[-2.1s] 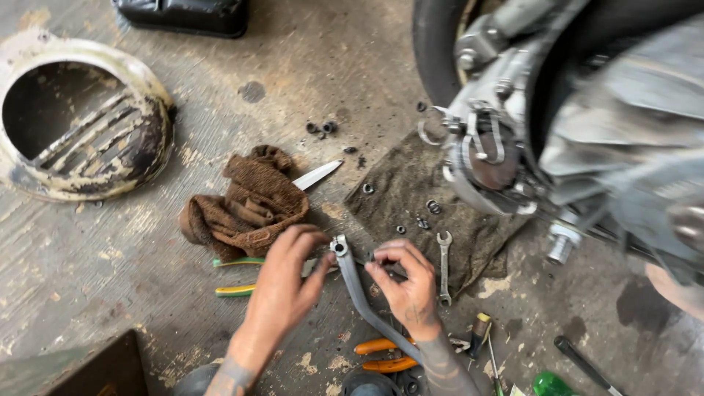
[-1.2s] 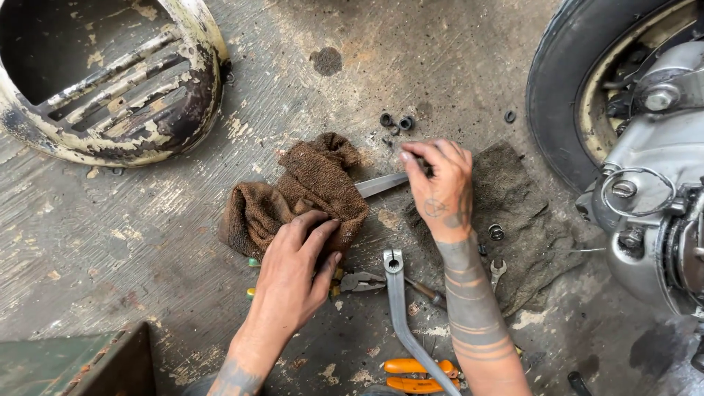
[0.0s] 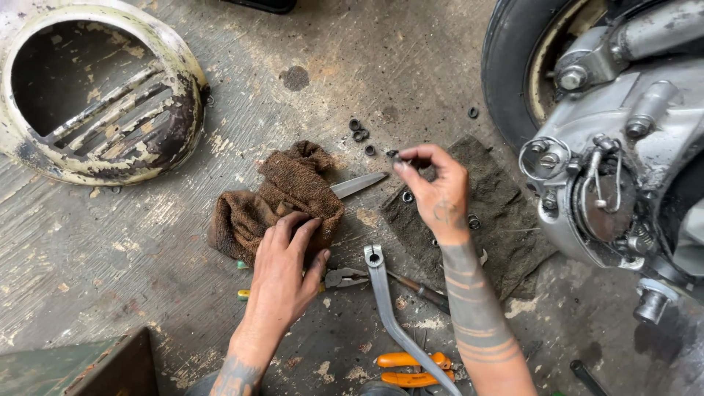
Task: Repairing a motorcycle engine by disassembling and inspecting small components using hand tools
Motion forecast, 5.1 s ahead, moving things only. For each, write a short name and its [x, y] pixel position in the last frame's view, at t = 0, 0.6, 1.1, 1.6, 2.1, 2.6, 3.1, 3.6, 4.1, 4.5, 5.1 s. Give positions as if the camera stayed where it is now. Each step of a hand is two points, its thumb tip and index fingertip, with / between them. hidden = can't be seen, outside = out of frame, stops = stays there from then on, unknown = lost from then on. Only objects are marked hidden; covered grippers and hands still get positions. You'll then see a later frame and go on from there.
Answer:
black rubber O-ring: [403, 163] [415, 275] [462, 333] [508, 348] [510, 336] hidden hidden hidden hidden [474, 301] [509, 345]
left hand: [325, 254]/[314, 219] [407, 310]/[408, 273] [458, 338]/[459, 327] [504, 359]/[502, 352] [506, 345]/[500, 337] [447, 300]/[437, 296] [437, 293]/[432, 291] [435, 290]/[426, 290] [438, 288]/[428, 270] [474, 309]/[467, 304] [516, 365]/[507, 351]
right hand: [395, 167]/[398, 156] [421, 282]/[424, 267] [471, 344]/[473, 335] [524, 361]/[533, 359] [511, 347]/[512, 336] [480, 273]/[474, 267] [467, 225]/[468, 222] [465, 222]/[463, 227] [472, 239]/[470, 237] [478, 310]/[473, 306] [503, 350]/[503, 335]

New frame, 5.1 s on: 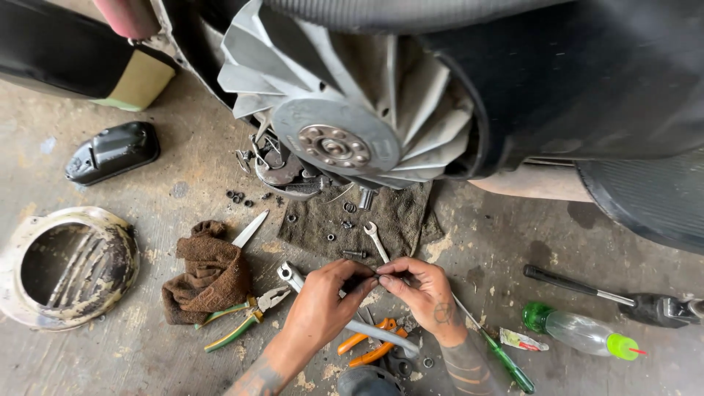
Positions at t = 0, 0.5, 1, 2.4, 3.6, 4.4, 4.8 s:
black rubber O-ring: [376, 276] [371, 311] [376, 266] [349, 215] [358, 223] hidden hidden
left hand: [371, 287]/[368, 281] [360, 328]/[358, 323] [371, 279]/[372, 278] [352, 221]/[355, 218] [347, 226]/[349, 219] [324, 241]/[325, 239] [331, 249]/[333, 248]
right hand: [385, 284]/[379, 272] [377, 320]/[370, 305] [385, 275]/[375, 264] [343, 215]/[347, 219] [365, 222]/[369, 219] [430, 268]/[429, 261] [414, 273]/[414, 261]

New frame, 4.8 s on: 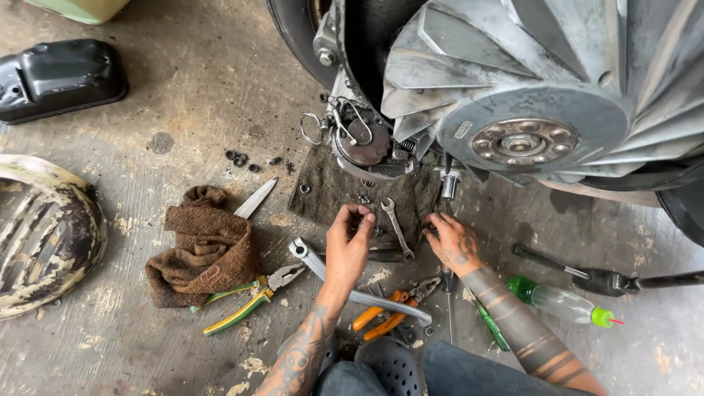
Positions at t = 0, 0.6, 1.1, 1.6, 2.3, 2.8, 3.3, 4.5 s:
black rubber O-ring: hidden [463, 254] [459, 241] [457, 204] [457, 201] [462, 206] [463, 211] [468, 217]
left hand: [371, 218]/[370, 216] [460, 266]/[461, 245] [450, 243]/[453, 237] [451, 209]/[450, 200] [450, 205]/[449, 201] [456, 211]/[453, 204] [455, 217]/[453, 209] [460, 225]/[457, 212]
right hand: [426, 235]/[427, 223] [476, 264]/[469, 252] [464, 248]/[467, 242] [465, 210]/[466, 209] [470, 208]/[476, 210] [471, 212]/[476, 206] [467, 211]/[475, 207] [473, 216]/[481, 216]

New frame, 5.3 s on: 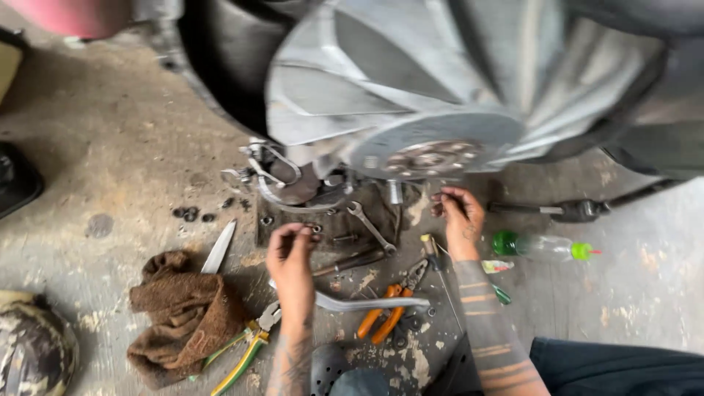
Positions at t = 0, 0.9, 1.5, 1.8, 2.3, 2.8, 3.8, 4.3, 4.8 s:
black rubber O-ring: hidden hidden [420, 237] [400, 224] [396, 209] [405, 213] [398, 217] [404, 220] [405, 222]
left hand: [309, 230]/[305, 226] [338, 247]/[340, 241] [422, 251]/[416, 240] [398, 235]/[395, 227] [393, 217]/[390, 214] [400, 221]/[393, 218] [392, 223]/[387, 218] [401, 227]/[392, 220] [400, 227]/[397, 223]
right hand: [446, 196]/[444, 191] [425, 177]/[426, 165] [421, 244]/[428, 234] [408, 236]/[413, 226] [406, 219]/[411, 214] [413, 216]/[416, 213] [414, 222]/[414, 213] [414, 228]/[414, 218] [403, 227]/[415, 211]

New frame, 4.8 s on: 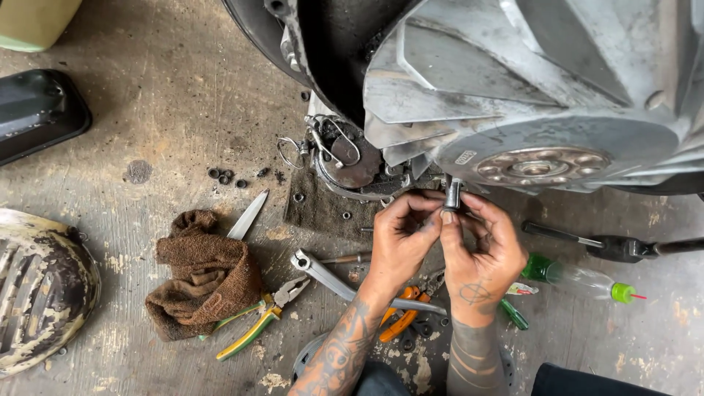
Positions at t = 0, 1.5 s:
right hand: [448, 214]/[465, 200] [461, 209]/[462, 202]

